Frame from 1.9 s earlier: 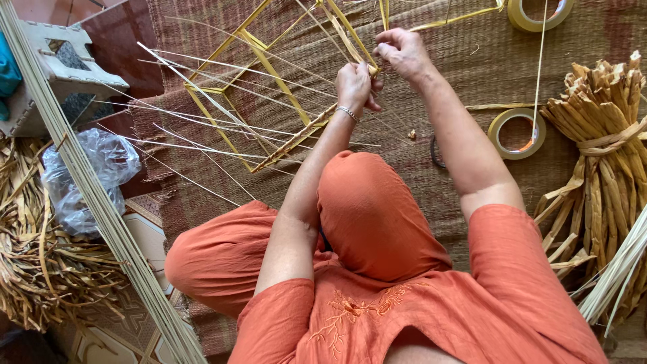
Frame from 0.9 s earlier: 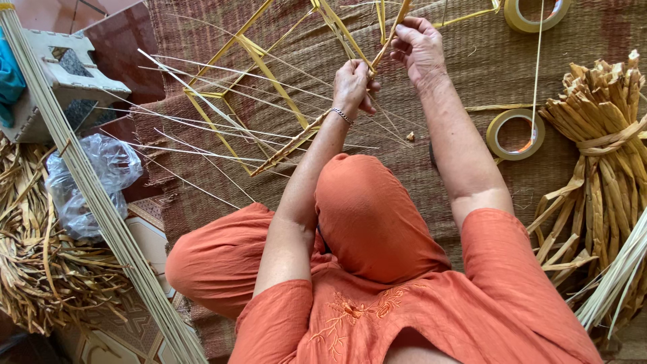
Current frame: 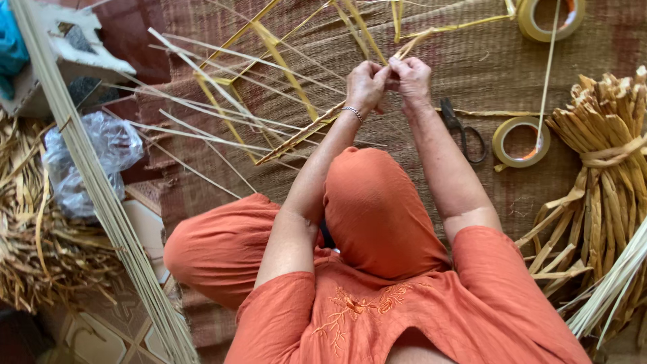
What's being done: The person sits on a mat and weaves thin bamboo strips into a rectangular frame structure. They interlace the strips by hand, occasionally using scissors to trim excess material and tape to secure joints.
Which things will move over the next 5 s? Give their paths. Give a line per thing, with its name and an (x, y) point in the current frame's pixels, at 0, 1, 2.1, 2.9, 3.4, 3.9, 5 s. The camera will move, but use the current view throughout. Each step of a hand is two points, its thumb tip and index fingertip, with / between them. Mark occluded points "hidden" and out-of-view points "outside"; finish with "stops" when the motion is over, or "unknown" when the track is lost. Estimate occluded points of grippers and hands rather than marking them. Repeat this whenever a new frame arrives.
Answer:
yellow wire frame with bamboo spokes: (288, 76) (286, 86) (288, 72) (266, 28) (286, 76) (294, 81) (290, 102)
short dried fiber strip: (412, 42) hidden (385, 60) hidden hidden hidden hidden
long dried fiber strip: (490, 113) (490, 113) (490, 113) (490, 113) (476, 107) hidden (321, 121)
left hand: (388, 67)/(380, 69) (241, 118)/(224, 117) (276, 39)/(276, 45) (259, 23)/(272, 27) (304, 75)/(298, 70) (312, 83)/(316, 64) (328, 82)/(326, 77)
right hand: (393, 57)/(394, 62) (341, 70)/(342, 43) (333, 77)/(328, 62) (358, 123)/(357, 129) (489, 102)/(487, 105) unknown

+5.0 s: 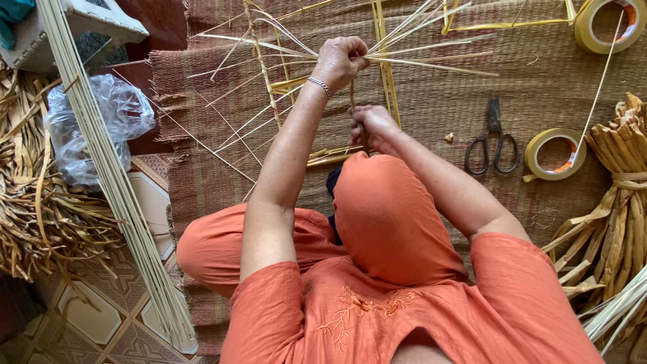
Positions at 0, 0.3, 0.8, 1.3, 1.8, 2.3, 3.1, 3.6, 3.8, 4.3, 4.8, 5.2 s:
yellow wire frame with bamboo spokes: (323, 81) (325, 78) (323, 76) (327, 77) (328, 76) (326, 76) (329, 64) (328, 68) (325, 65) (318, 72) (324, 60) (323, 90)
long dried fiber strip: (354, 104) (362, 103) (364, 97) (379, 95) (373, 43) (376, 9) outside (338, 78) (323, 58) (334, 24) (359, 14) (356, 76)
left hand: (367, 62)/(364, 57) (370, 60)/(369, 52) (367, 67)/(372, 50) (369, 58)/(369, 50) (370, 47)/(371, 36) (380, 47)/(377, 52) (361, 46)/(368, 42) (365, 37)/(362, 35) (367, 44)/(361, 38) (347, 35)/(339, 37) (357, 29)/(347, 26) (317, 47)/(299, 32)
right hand: (354, 115)/(350, 113) (362, 97)/(357, 100) (369, 67)/(368, 63) (383, 71)/(377, 54) (377, 42)/(378, 32) (380, 35)/(380, 25) (366, 55)/(374, 50) (374, 43)/(375, 33) (369, 46)/(372, 44) (377, 70)/(383, 74) (379, 79)/(380, 75) (399, 116)/(403, 103)

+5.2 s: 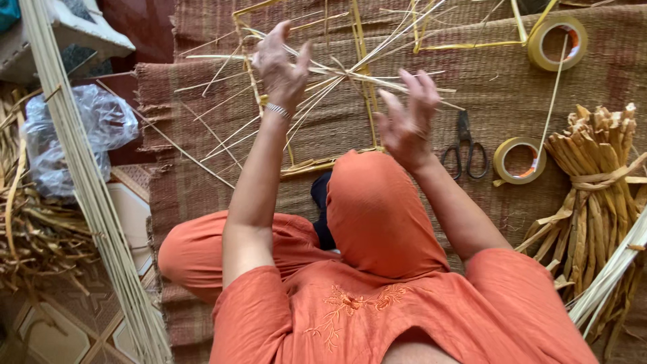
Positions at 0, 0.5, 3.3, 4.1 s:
yellow wire frame with bamboo spokes: (311, 86) (319, 88) outside outside
tied bundle of pale bamboo strips: (613, 273) (613, 273) (613, 273) outside
left hand: (306, 44)/(290, 31) (278, 158)/(271, 162) (443, 52)/(446, 47) (475, 30)/(481, 25)
right hand: (383, 107)/(387, 94) (370, 134)/(367, 134) outside outside

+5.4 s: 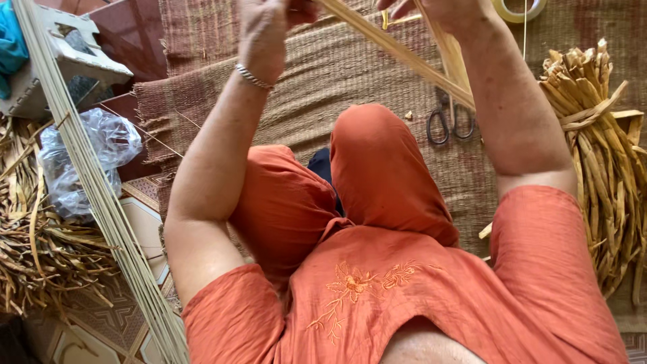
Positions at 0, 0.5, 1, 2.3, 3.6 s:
tied bundle of pale bamboo strips: hidden (414, 62) hidden outside outside
small bunch of bamboo strips: (379, 38) (309, 43) (277, 83) (283, 110) (283, 110)
left hand: outside outside/(245, 1) (258, 66)/(266, 71) outside outside

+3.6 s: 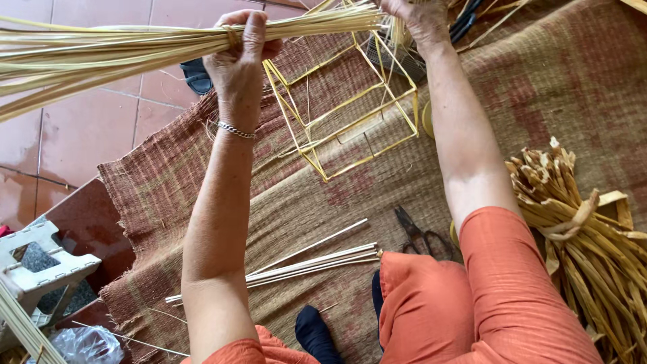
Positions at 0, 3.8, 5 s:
bare yellow wire frame: (342, 96) (354, 117) (477, 196)
tied bundle of pale bamboo strips: (212, 40) (419, 59) hidden
left hand: (257, 17)/(263, 17) (313, 145)/(321, 149) (313, 234)/(309, 225)
right hand: (387, 1)/outside (464, 30)/(486, 15) (604, 174)/(594, 176)

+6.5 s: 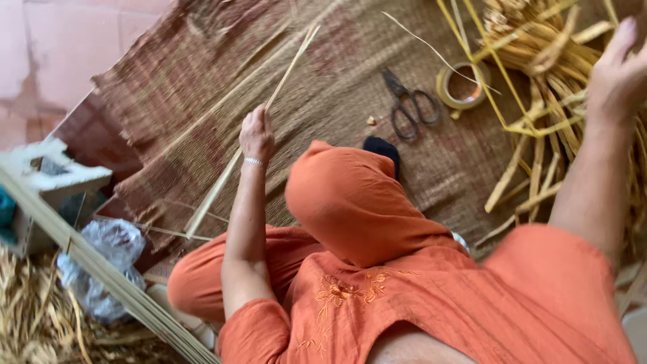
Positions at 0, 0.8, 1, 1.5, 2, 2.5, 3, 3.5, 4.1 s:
bare yellow wire frame: (536, 61) (507, 104) (485, 70) hidden hidden hidden hidden hidden hidden
small bunch of bamboo strips: (253, 133) (144, 282) (165, 314) (207, 312) (219, 299) (226, 311) (146, 247) (74, 253) outside
black scissors: (407, 102) hidden hidden hidden (65, 271) outside (19, 107) (45, 34) (70, 17)
left hand: (267, 113)/(266, 113) (200, 174)/(203, 179) (209, 193)/(216, 196) (240, 227)/(236, 233) (257, 221)/(252, 231) (246, 242)/(257, 242) (226, 179)/(226, 174) (195, 143)/(197, 140) (174, 94)/(177, 93)
right hand: (597, 41)/(589, 30) (408, 112)/(409, 87) (394, 107)/(394, 81) (310, 91)/(297, 67) (149, 175)/(121, 166) (179, 229)/(168, 217) (128, 78)/(110, 67) (144, 22)/(142, 31) (140, 11)/(150, 37)

